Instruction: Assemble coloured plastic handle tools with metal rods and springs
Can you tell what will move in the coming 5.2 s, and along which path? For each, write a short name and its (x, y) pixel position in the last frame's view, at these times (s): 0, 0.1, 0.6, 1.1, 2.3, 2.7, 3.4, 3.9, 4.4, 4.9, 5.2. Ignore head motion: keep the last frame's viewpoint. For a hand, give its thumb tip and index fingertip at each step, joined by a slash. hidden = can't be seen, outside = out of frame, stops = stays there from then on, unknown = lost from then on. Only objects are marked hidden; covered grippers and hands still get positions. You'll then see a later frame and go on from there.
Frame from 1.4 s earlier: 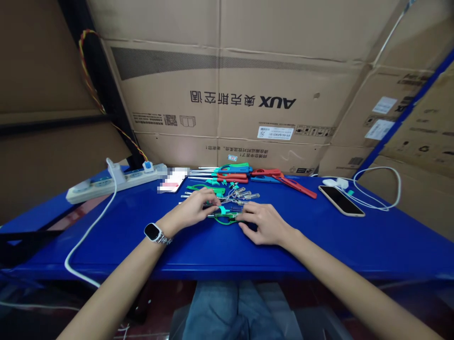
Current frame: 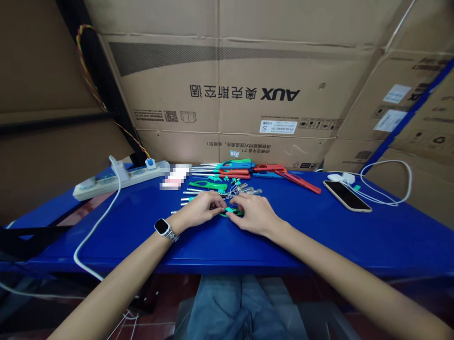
green lighter body with metal rod: (227, 212) (226, 212) (227, 214) (227, 212) (227, 211) (228, 211) (228, 210) (226, 209) (227, 211) (236, 210) (236, 209)
left hand: (224, 209)/(226, 211) (224, 209)/(225, 211) (225, 215)/(226, 218) (224, 215)/(225, 217) (225, 213)/(225, 217) (226, 213)/(225, 218) (226, 213)/(225, 218) (223, 210)/(222, 216) (226, 212)/(232, 204) (231, 216)/(236, 214) (230, 215)/(235, 214)
right hand: (229, 212)/(231, 207) (226, 212)/(229, 209) (231, 210)/(230, 212) (232, 209)/(232, 213) (233, 208)/(232, 209) (233, 207)/(231, 207) (232, 208)/(230, 207) (228, 209)/(230, 206) (234, 209)/(228, 204) (249, 210)/(245, 211) (247, 211)/(246, 213)

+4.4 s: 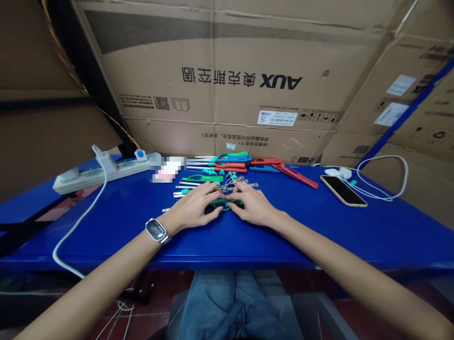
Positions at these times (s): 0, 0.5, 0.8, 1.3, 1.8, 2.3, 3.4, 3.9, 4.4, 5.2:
green lighter body with metal rod: (223, 206) (231, 205) (232, 204) (232, 205) (225, 205) stops
green plastic handle cover: (206, 178) (206, 178) (206, 178) (206, 178) (206, 178) (203, 173) (227, 200) stops
left hand: (221, 207)/(227, 199) (226, 211)/(231, 209) (226, 210)/(230, 209) (229, 207)/(231, 201) (197, 170)/(199, 172) (185, 168)/(189, 169) (207, 178)/(203, 186) (217, 207)/(216, 198) (226, 210)/(222, 202) (222, 203)/(222, 203)
right hand: (230, 204)/(224, 199) (245, 205)/(241, 205) (243, 206)/(242, 208) (242, 201)/(238, 199) (219, 177)/(215, 177) (211, 176)/(211, 174) (232, 207)/(231, 198) (228, 210)/(227, 200) (232, 209)/(228, 200) (232, 210)/(230, 199)

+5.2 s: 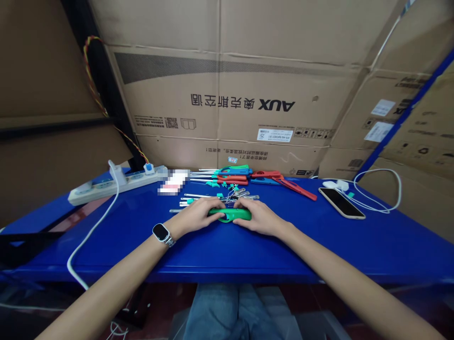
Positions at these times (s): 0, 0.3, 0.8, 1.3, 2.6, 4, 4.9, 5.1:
left hand: (225, 214)/(225, 214) (226, 216)/(223, 214) (226, 218)/(228, 215) (227, 208)/(217, 219) (225, 225)/(227, 213) (215, 222)/(215, 217) (229, 225)/(223, 219) (230, 227)/(224, 218)

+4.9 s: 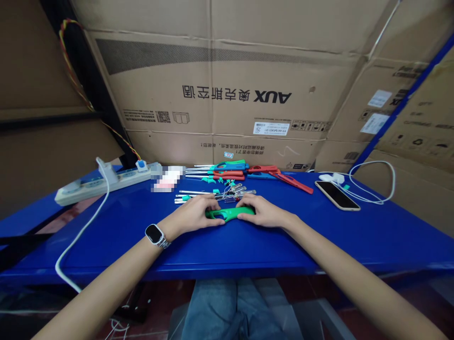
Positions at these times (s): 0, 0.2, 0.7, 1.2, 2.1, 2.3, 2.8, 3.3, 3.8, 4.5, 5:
left hand: (225, 222)/(220, 215) (226, 223)/(220, 214) (223, 224)/(218, 215) (218, 227)/(216, 216) (221, 227)/(217, 214) (216, 224)/(213, 213) (202, 215)/(204, 212) (206, 218)/(206, 216) (206, 217)/(205, 217) stops
right hand: (238, 217)/(236, 211) (238, 217)/(236, 211) (238, 220)/(236, 213) (237, 221)/(235, 215) (238, 220)/(234, 213) (237, 221)/(234, 213) (237, 219)/(235, 213) (225, 224)/(221, 213) (228, 216)/(226, 206) (226, 227)/(224, 213) (226, 225)/(223, 213)

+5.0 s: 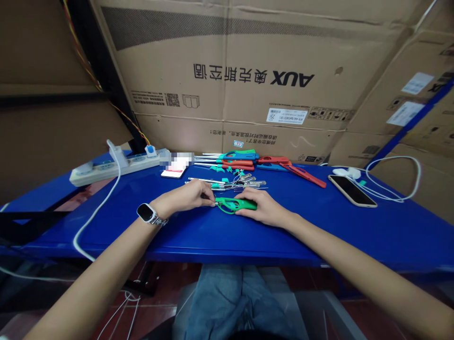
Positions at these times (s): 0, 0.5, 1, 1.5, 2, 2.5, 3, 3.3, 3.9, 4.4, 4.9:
right hand: (236, 214)/(233, 201) (235, 215)/(231, 198) (234, 215)/(228, 201) (234, 215)/(226, 200) (233, 216)/(227, 202) (233, 214)/(226, 201) (237, 215)/(234, 203) (241, 212)/(236, 204) (246, 213)/(243, 203) (244, 211)/(249, 207) (246, 209)/(248, 206)

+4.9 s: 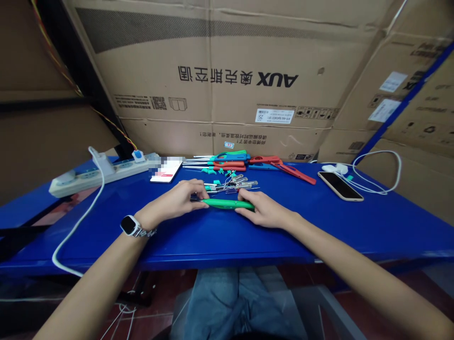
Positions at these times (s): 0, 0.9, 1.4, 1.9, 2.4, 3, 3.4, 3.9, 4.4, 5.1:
green lighter body with metal rod: (226, 204) (223, 185) (192, 177) (203, 182) (203, 186) (206, 190) (214, 191) (217, 197) (220, 195) (220, 187)
green plastic handle cover: (229, 203) (226, 191) (189, 182) (200, 183) (201, 187) (204, 191) (211, 192) (215, 197) (218, 196) (216, 189)
small teal plastic collar: hidden hidden hidden (235, 180) (255, 164) (247, 177) (224, 188) (223, 195) (228, 192) (233, 181)
left hand: (212, 205)/(206, 204) (226, 167)/(227, 177) (209, 169)/(207, 177) (214, 182)/(213, 185) (215, 187)/(213, 191) (219, 192)/(218, 195) (225, 195)/(227, 178) (221, 202)/(231, 177) (225, 198)/(233, 177) (222, 193)/(215, 196)
right hand: (238, 211)/(240, 208) (231, 192)/(230, 200) (208, 190)/(207, 183) (233, 180)/(237, 178) (256, 161)/(260, 166) (246, 180)/(251, 179) (224, 190)/(227, 187) (221, 199)/(228, 198) (225, 192)/(228, 192) (235, 176)/(241, 181)

